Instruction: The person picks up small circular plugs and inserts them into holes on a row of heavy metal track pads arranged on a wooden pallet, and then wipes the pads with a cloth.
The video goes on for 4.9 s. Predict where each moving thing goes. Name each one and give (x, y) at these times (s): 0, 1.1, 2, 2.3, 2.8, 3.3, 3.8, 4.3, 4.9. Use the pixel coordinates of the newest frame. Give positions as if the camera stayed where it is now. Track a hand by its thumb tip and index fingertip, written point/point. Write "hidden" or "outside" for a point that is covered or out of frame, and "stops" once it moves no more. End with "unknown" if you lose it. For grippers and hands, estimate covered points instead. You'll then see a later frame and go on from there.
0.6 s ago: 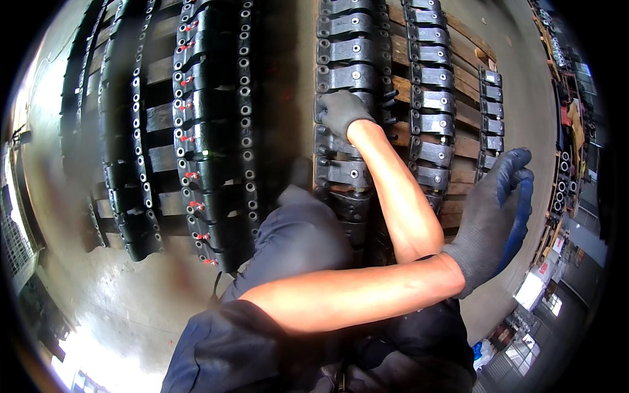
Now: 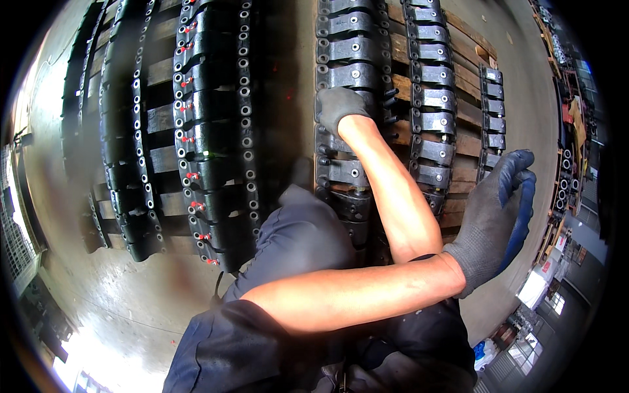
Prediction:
small black plug: hidden hidden (366, 78) (330, 94) hidden hidden hidden hidden hidden
left hand: (530, 182)/(524, 160) (501, 152)/(513, 140) (542, 216)/(551, 144) (544, 234)/(557, 171) (547, 239)/(557, 182) (548, 241)/(557, 190) (547, 243)/(554, 191) (548, 242)/(554, 189) (546, 242)/(553, 196)
right hand: (327, 109)/(328, 107) (505, 194)/(506, 177) (374, 84)/(375, 79) (337, 95)/(337, 88) (327, 96)/(325, 91) stops

